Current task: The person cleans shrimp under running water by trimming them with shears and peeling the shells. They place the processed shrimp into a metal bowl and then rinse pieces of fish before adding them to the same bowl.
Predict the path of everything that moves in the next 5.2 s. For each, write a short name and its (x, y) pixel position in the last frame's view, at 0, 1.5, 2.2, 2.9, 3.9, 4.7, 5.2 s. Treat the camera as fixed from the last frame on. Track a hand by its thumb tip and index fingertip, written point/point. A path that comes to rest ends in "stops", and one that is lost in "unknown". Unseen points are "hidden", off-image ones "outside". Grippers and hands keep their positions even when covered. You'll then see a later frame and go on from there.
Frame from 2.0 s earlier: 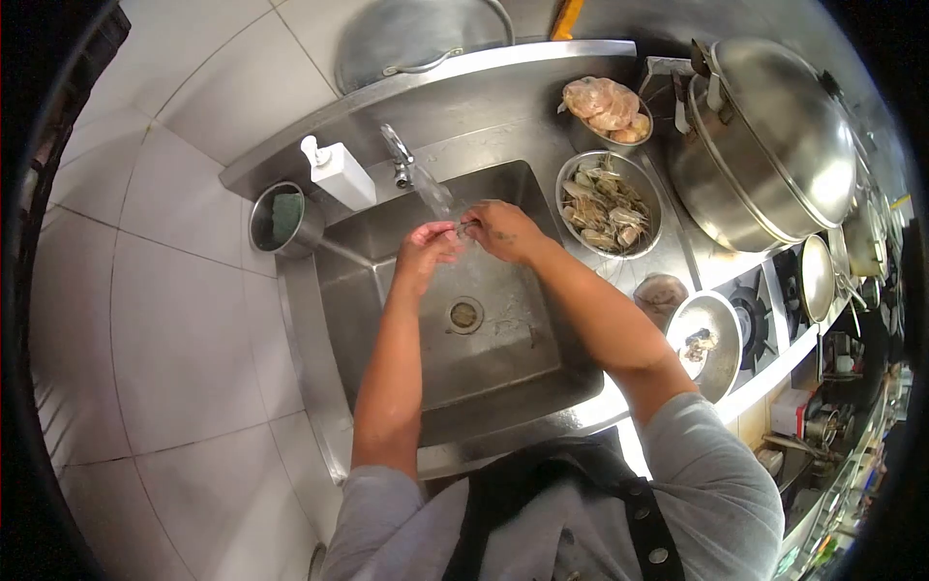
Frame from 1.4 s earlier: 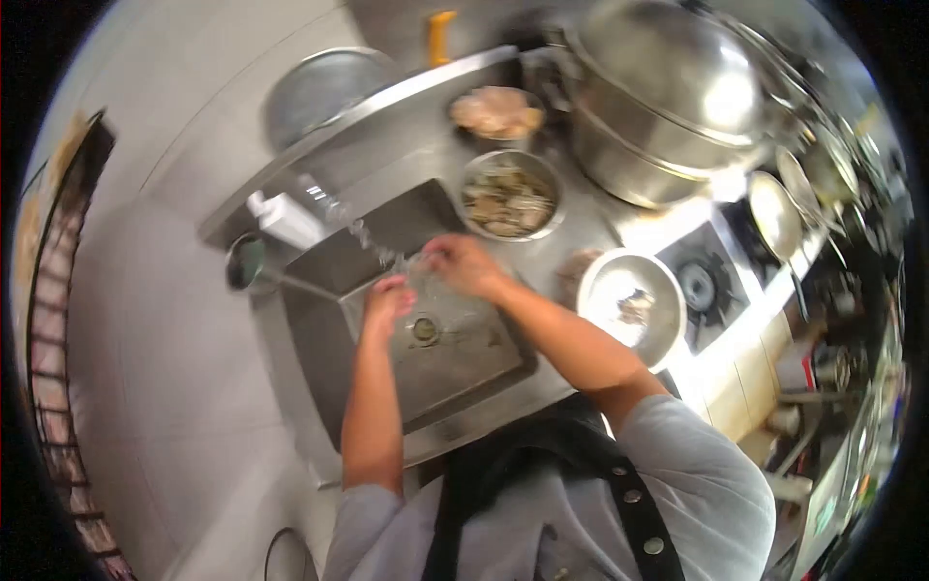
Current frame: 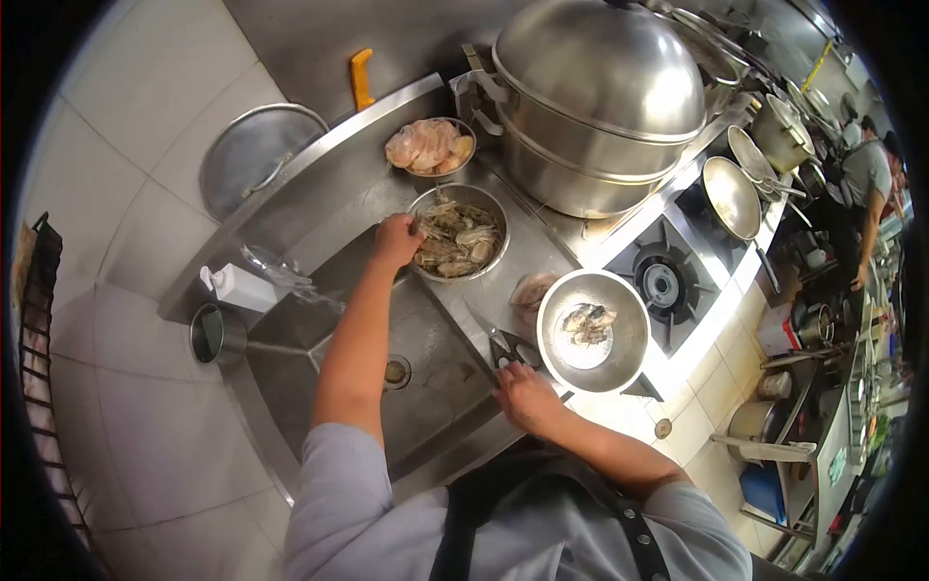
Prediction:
raw grey shrimp: (422, 227) (339, 339) (344, 342) (356, 348) (349, 307) (349, 329) (320, 287)
black-handled kitchen shears: (504, 344) (386, 363) (390, 380) (390, 377) (435, 374) (405, 363) (506, 362)
left hand: (424, 233)/(415, 225) (344, 341)/(337, 330) (343, 335)/(336, 335) (354, 343)/(351, 347) (345, 305)/(344, 300) (341, 325)/(343, 324) (318, 281)/(315, 277)
right hand: (502, 391)/(501, 369) (381, 358)/(400, 389) (393, 375)/(396, 416) (388, 376)/(401, 406) (438, 370)/(441, 406) (407, 361)/(418, 389) (509, 386)/(527, 383)

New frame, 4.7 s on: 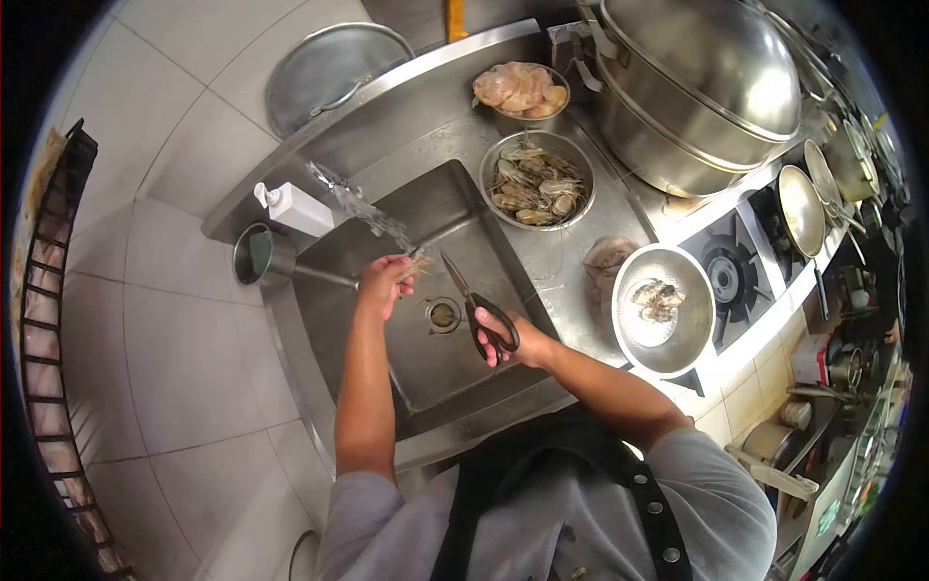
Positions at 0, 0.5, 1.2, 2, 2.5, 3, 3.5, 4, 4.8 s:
raw grey shrimp: (415, 263) (387, 216) (418, 276) (437, 311) (444, 295) (450, 278) (458, 278) (464, 266) (425, 265)
black-handled kitchen shears: (476, 306) (574, 325) (571, 277) stops
left hand: (408, 258)/(409, 257) (386, 209)/(383, 204) (423, 268)/(421, 266) (433, 306)/(433, 298) (454, 297)/(445, 293) (464, 278)/(459, 278) (465, 281)/(467, 273) (464, 270)/(462, 262) (424, 256)/(423, 256)
right hand: (481, 304)/(484, 336) (574, 349)/(591, 350) (430, 280)/(431, 271) (444, 296)/(453, 301) (455, 309)/(447, 300) (471, 287)/(473, 282) (482, 281)/(484, 279) (471, 266)/(479, 273) (432, 265)/(440, 260)

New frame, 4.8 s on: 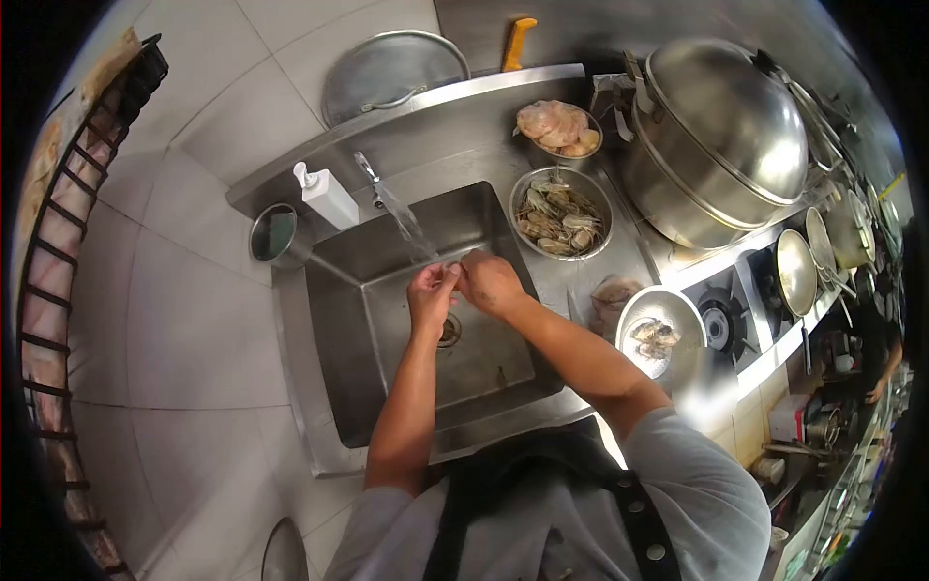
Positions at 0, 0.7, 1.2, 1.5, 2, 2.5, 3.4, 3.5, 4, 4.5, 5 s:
raw grey shrimp: (453, 272) (400, 216) (407, 228) (407, 231) (405, 233) (404, 242) (424, 231) (440, 237) (515, 307) (657, 355) hidden
black-handled kitchen shears: (575, 309) (575, 309) (575, 309) (575, 309) (575, 309) (575, 309) (575, 309) (575, 309) (575, 309) (575, 309) (579, 339)
left hand: (455, 263)/(452, 264) (399, 212)/(398, 210) (418, 226)/(407, 221) (420, 232)/(408, 224) (424, 228)/(415, 227) (415, 238)/(409, 235) (425, 229)/(425, 219) (434, 237)/(432, 223) (473, 287)/(469, 282) (541, 224)/(537, 222) (536, 226)/(534, 216)
right hand: (460, 273)/(468, 269) (406, 213)/(413, 211) (415, 217)/(424, 216) (413, 219)/(420, 218) (410, 220)/(419, 219) (418, 219)/(424, 221) (449, 243)/(452, 221) (448, 244)/(449, 220) (525, 315)/(525, 305) (646, 356)/(650, 343) (577, 373)/(583, 359)

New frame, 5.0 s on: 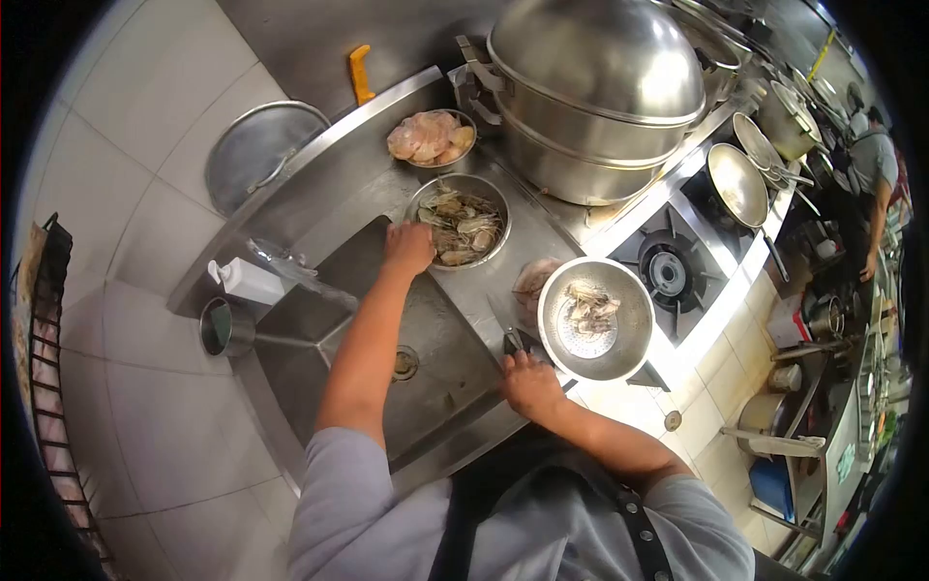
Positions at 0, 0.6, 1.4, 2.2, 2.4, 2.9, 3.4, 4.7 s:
raw grey shrimp: (433, 232) (332, 296) (362, 357) (365, 366) (371, 359) (356, 353) (374, 355) (371, 342)
black-handled kitchen shears: (511, 338) (513, 346) (414, 376) (422, 401) (413, 396) (423, 396) (411, 385) (406, 388)
left hand: (430, 245)/(425, 236) (325, 282)/(328, 283) (366, 358)/(359, 349) (360, 367)/(356, 362) (367, 357)/(365, 356) (355, 353)/(354, 354) (368, 352)/(368, 353) (370, 344)/(367, 343)
right hand: (512, 375)/(514, 360) (515, 367)/(532, 355) (404, 379)/(427, 403) (419, 390)/(438, 426) (409, 382)/(423, 422) (422, 383)/(434, 421) (406, 387)/(427, 408) (410, 374)/(417, 415)

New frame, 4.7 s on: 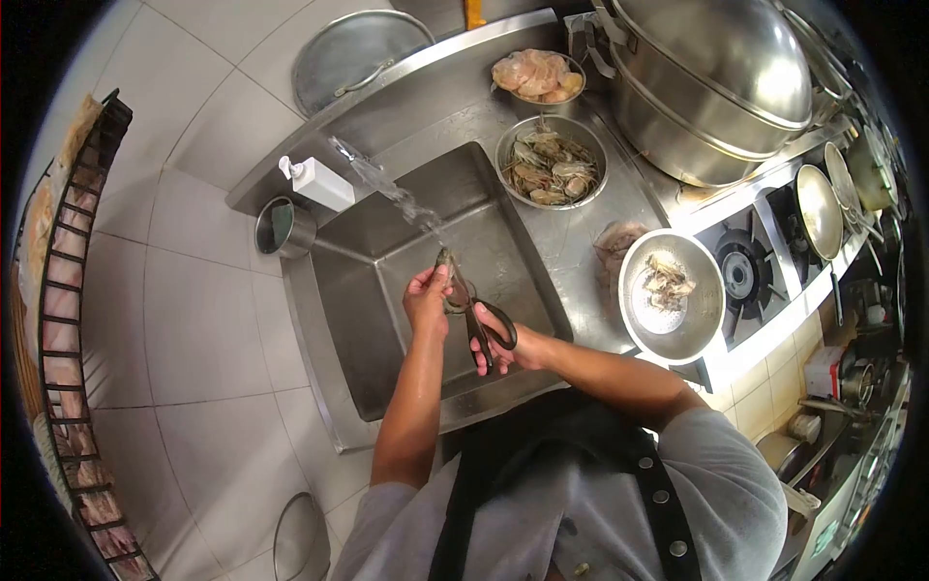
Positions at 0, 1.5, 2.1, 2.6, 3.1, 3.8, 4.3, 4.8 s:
raw grey shrimp: (443, 263) (442, 265) (401, 190) (423, 220) (451, 267) (463, 277) (456, 280) (460, 287)
black-handled kitchen shears: (478, 314) (520, 302) (584, 297) (582, 272) stops
left hand: (441, 264)/(437, 264) (435, 260)/(433, 260) (413, 191)/(402, 189) (430, 213)/(426, 213) (455, 263)/(460, 262) (464, 275)/(465, 276) (461, 279)/(460, 278) (459, 283)/(460, 281)
right hand: (482, 301)/(476, 347) (509, 303)/(519, 329) (578, 328)/(603, 301) (500, 289)/(499, 265) (459, 268)/(464, 265) (473, 278)/(482, 283) (467, 272)/(475, 275) (466, 273)/(476, 286)

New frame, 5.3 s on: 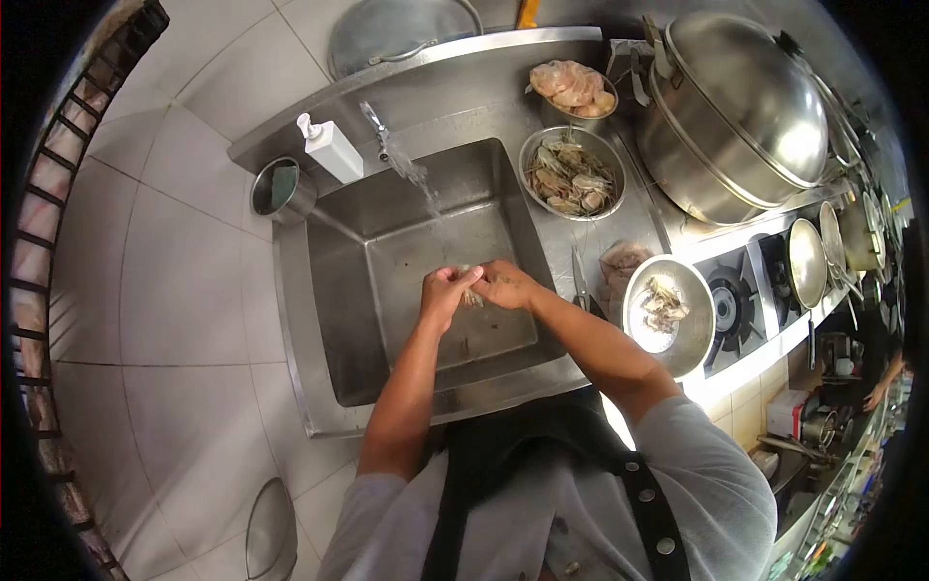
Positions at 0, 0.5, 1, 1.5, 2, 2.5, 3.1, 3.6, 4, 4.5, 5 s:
raw grey shrimp: (470, 289) (465, 283) (475, 260) (484, 260) (422, 179) (417, 184) (434, 209) (466, 246) (472, 265) (459, 264) (451, 252)
left hand: (476, 270)/(474, 270) (468, 272)/(463, 266) (466, 260)/(464, 253) (415, 186)/(418, 190) (416, 174)/(418, 168) (417, 190)/(410, 177) (431, 206)/(430, 199) (466, 236)/(468, 240) (465, 256)/(468, 259) (452, 254)/(455, 256) (455, 244)/(458, 247)
right hand: (474, 278)/(482, 282) (477, 273)/(484, 277) (483, 252)/(483, 267) (491, 249)/(498, 261) (431, 170)/(425, 173) (427, 182)/(424, 189) (460, 201)/(456, 185) (479, 242)/(484, 243) (482, 253)/(488, 259) (468, 255)/(474, 256) (462, 249)/(466, 249)

